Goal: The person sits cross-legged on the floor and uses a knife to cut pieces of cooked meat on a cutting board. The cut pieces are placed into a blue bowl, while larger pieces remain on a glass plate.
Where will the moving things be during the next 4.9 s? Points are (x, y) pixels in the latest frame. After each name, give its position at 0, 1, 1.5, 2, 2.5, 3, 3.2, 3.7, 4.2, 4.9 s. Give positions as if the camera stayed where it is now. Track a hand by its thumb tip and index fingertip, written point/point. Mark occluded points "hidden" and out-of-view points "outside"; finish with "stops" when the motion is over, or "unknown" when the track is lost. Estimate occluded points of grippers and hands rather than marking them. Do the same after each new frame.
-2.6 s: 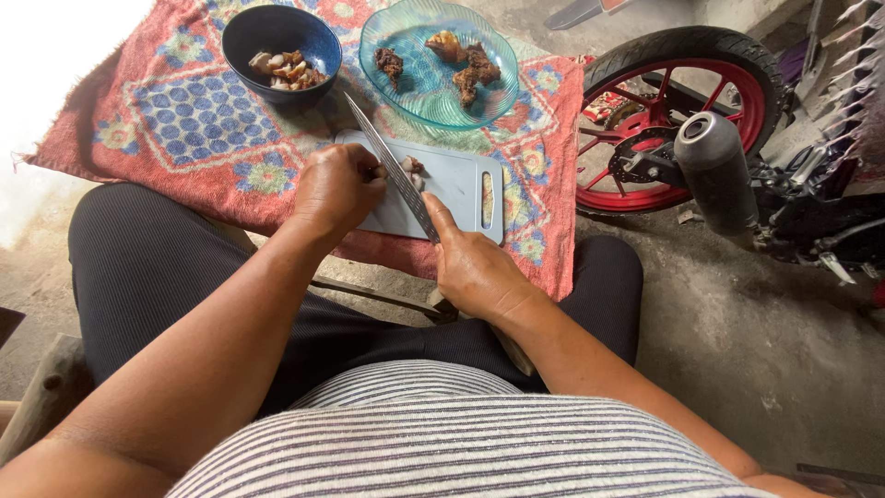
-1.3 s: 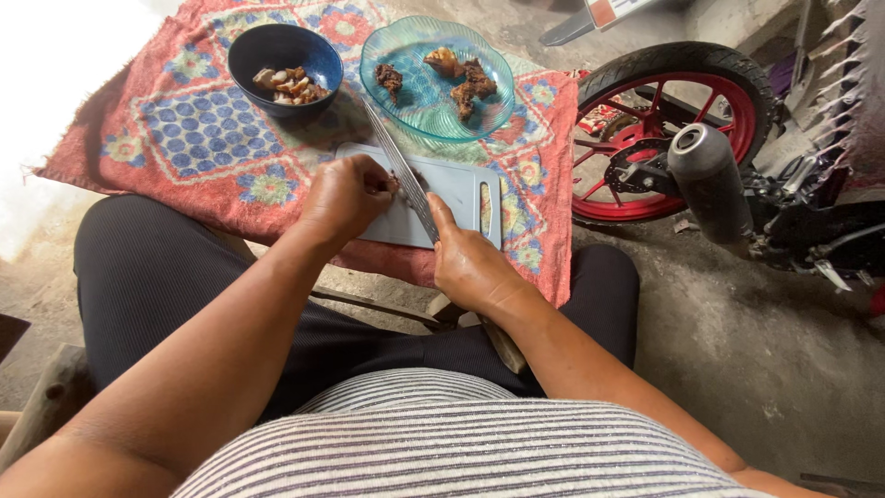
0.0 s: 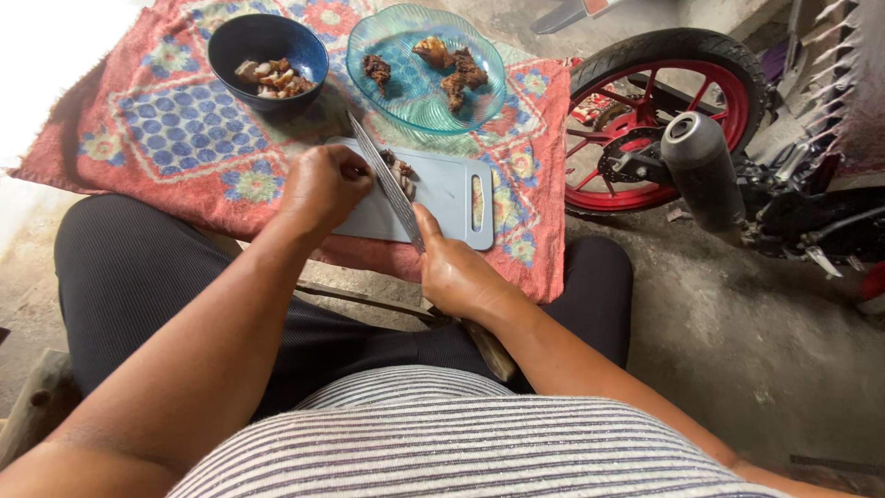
large kitchen knife with wooden handle: (413, 232) (413, 237) (408, 232) (399, 225) (410, 229) (400, 219) (406, 232) (409, 236) (435, 212) (454, 212)
left hand: (369, 176)/(364, 168) (366, 180)/(360, 171) (367, 183)/(365, 175) (370, 188)/(365, 176) (371, 186)/(369, 176) (380, 202)/(373, 188) (377, 193)/(370, 181) (380, 199)/(370, 183) (404, 223)/(367, 170) (425, 189)/(390, 159)
right hand: (430, 260)/(428, 201) (421, 262)/(422, 200) (413, 253)/(415, 190) (423, 267)/(415, 197) (433, 272)/(419, 194) (421, 251)/(411, 181) (425, 260)/(415, 187) (424, 260)/(418, 191) (445, 232)/(438, 176) (460, 229)/(460, 175)

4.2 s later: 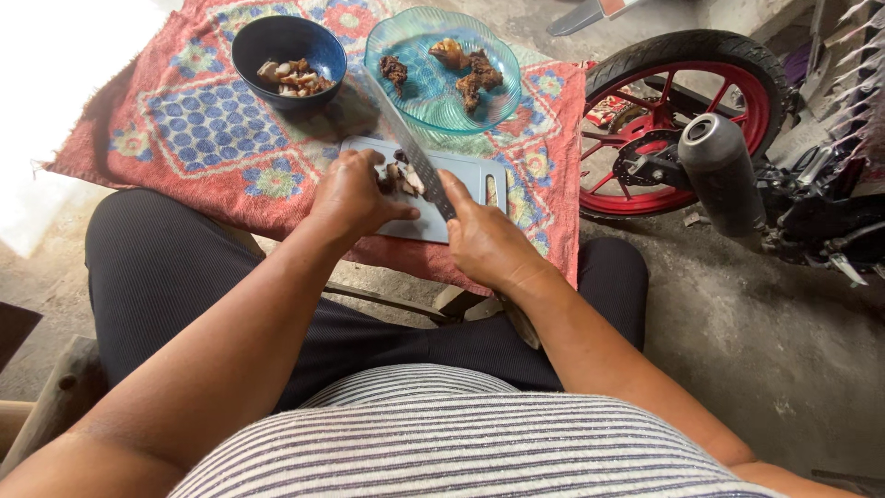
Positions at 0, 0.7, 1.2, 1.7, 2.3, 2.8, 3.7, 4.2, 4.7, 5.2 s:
large kitchen knife with wooden handle: (444, 206) (463, 206) (465, 203) (473, 208) (465, 217) (468, 217) (468, 227) (463, 229) (457, 232) (433, 244)
bunch of sliced cooked meat: (398, 178) (414, 163) (422, 166) (416, 172) (420, 186) (391, 192) (384, 193) (380, 188) (384, 190) (381, 179)
left hand: (412, 217)/(376, 163) (434, 183)/(400, 153) (438, 187)/(422, 140) (424, 177)/(417, 167) (403, 182)/(407, 165) (400, 152)/(391, 163) (385, 168)/(397, 144) (382, 230)/(353, 168) (390, 225)/(364, 152) (389, 200)/(380, 162)
right hand: (454, 226)/(447, 170) (469, 224)/(469, 169) (471, 226)/(474, 173) (480, 225)/(480, 171) (469, 232)/(468, 181) (473, 233)/(474, 183) (468, 238)/(460, 190) (471, 240)/(468, 234) (465, 241)/(464, 244) (437, 244)/(433, 253)

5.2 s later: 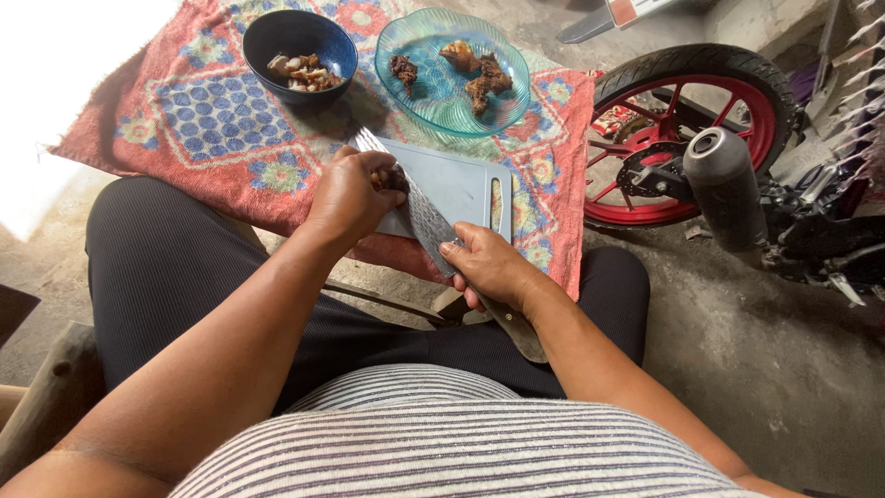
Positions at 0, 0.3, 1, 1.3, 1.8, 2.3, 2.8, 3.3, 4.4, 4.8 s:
large kitchen knife with wooden handle: (441, 246) (446, 241) (437, 186) (394, 131) (422, 122) (556, 195) (538, 194) (447, 198) (425, 212) (425, 214)
bunch of sliced cooked meat: (390, 178) (395, 172) (392, 103) (347, 53) (321, 50) (297, 47) stops
dark fried meat chunk: (477, 93) (477, 93) (477, 93) (477, 93) (477, 93) (528, 95) (525, 81) (398, 177) stops
left hand: (398, 200)/(391, 162) (408, 190)/(397, 154) (402, 118)/(393, 79) (345, 52)/(342, 24) (348, 70)/(353, 68) (505, 110)/(488, 92) (488, 109)/(478, 100) (403, 204)/(385, 153) (400, 185)/(388, 174) (400, 188)/(393, 178)
right hand: (444, 247)/(440, 255) (448, 242)/(444, 251) (433, 179)/(431, 183) (386, 114)/(400, 120) (419, 132)/(420, 134) (552, 196)/(546, 193) (532, 202)/(530, 204) (453, 214)/(462, 203) (450, 248)/(448, 230) (444, 246)/(444, 227)

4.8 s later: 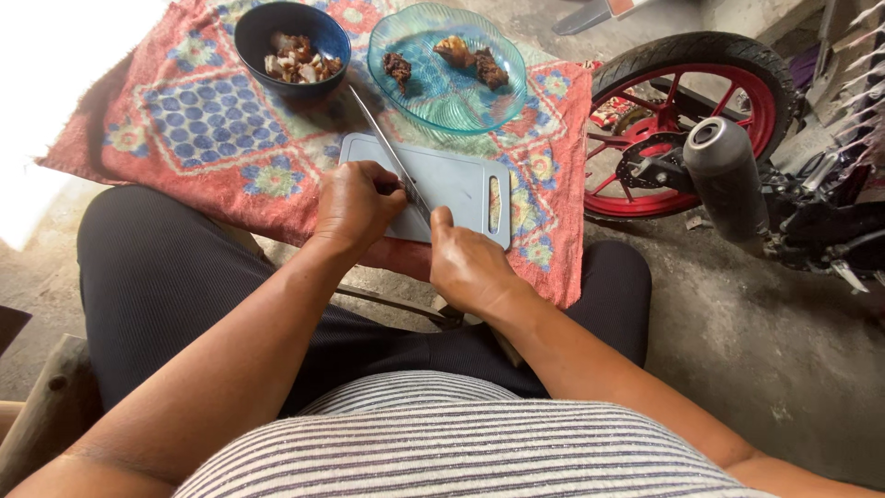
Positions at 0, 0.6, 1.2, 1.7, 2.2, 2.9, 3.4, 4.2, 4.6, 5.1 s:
large kitchen knife with wooden handle: (426, 216) (418, 200) (429, 221) (430, 215) (426, 206) (426, 197) (436, 210) (431, 218) stops
right hand: (446, 247)/(445, 228) (437, 234)/(438, 213) (446, 250)/(446, 227) (448, 247)/(448, 224) (450, 247)/(448, 219) (433, 214)/(443, 202) (446, 231)/(458, 224) (450, 254)/(448, 229) stops

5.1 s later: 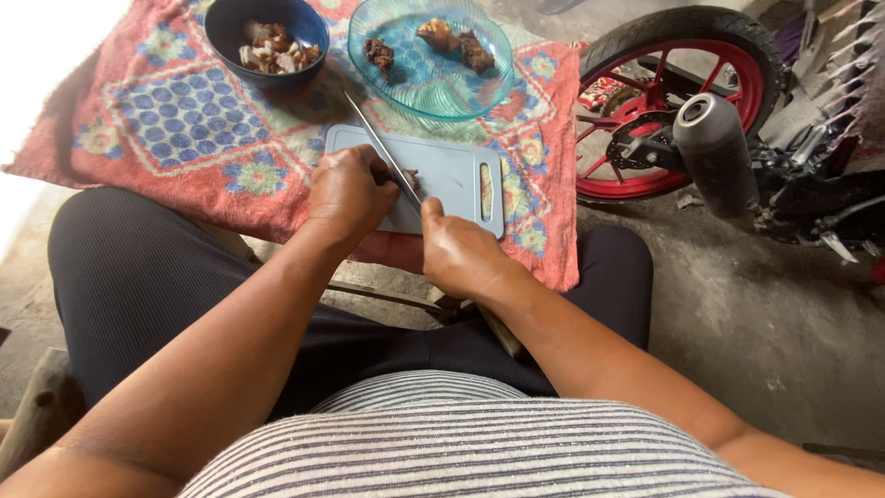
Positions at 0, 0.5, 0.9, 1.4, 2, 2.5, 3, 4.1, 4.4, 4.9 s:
large kitchen knife with wooden handle: (420, 212) (406, 188) (420, 210) (403, 200) (424, 211) (422, 216) (400, 203) (416, 223) (423, 211) (418, 216)
dark fried meat chunk: (391, 176) (383, 174) (384, 172) (374, 167) (374, 175) (371, 170) (371, 173) (354, 162) (376, 162) (374, 163)
left hand: (394, 185)/(382, 172) (392, 185)/(377, 175) (387, 179)/(371, 174) (377, 177)/(371, 165) (375, 178)/(377, 169) (376, 177)/(372, 164) (376, 182)/(371, 166) (359, 168)/(355, 156) (382, 173)/(376, 161) (380, 171)/(373, 160)
right hand: (442, 246)/(439, 221) (426, 222)/(423, 198) (440, 242)/(439, 220) (415, 217)/(408, 156) (433, 227)/(429, 159) (437, 240)/(427, 169) (420, 234)/(406, 154) (439, 260)/(427, 183) (439, 240)/(429, 168) (437, 250)/(428, 174)

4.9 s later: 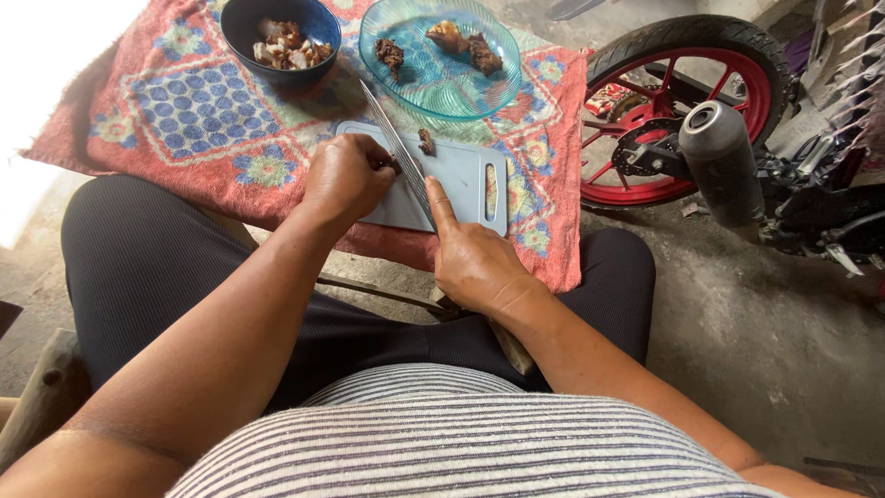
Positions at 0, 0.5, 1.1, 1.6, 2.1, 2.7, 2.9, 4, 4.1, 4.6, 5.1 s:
large kitchen knife with wooden handle: (429, 216) (421, 208) (411, 195) (419, 198) (434, 199) (424, 210) (429, 217) (432, 221) (431, 221) (432, 223) (420, 225)
dark fried meat chunk: (386, 162) (397, 166) (392, 167) (390, 174) (397, 163) (396, 162) (406, 163) (410, 164) (411, 168) (415, 167) (389, 164)
left hand: (392, 171)/(385, 160) (397, 173)/(396, 164) (393, 174)/(390, 164) (392, 180)/(388, 173) (401, 175)/(381, 152) (397, 165)/(384, 164) (398, 166)/(384, 168) (407, 160)/(383, 172) (408, 163)/(385, 175) (405, 169)/(389, 176) (378, 155)/(372, 165)
right hand: (446, 251)/(440, 174) (444, 250)/(434, 167) (429, 241)/(420, 155) (440, 236)/(434, 160) (446, 227)/(441, 153) (439, 245)/(438, 167) (444, 252)/(442, 175) (455, 269)/(448, 185) (455, 268)/(445, 182) (445, 262)/(444, 179) (440, 267)/(432, 185)

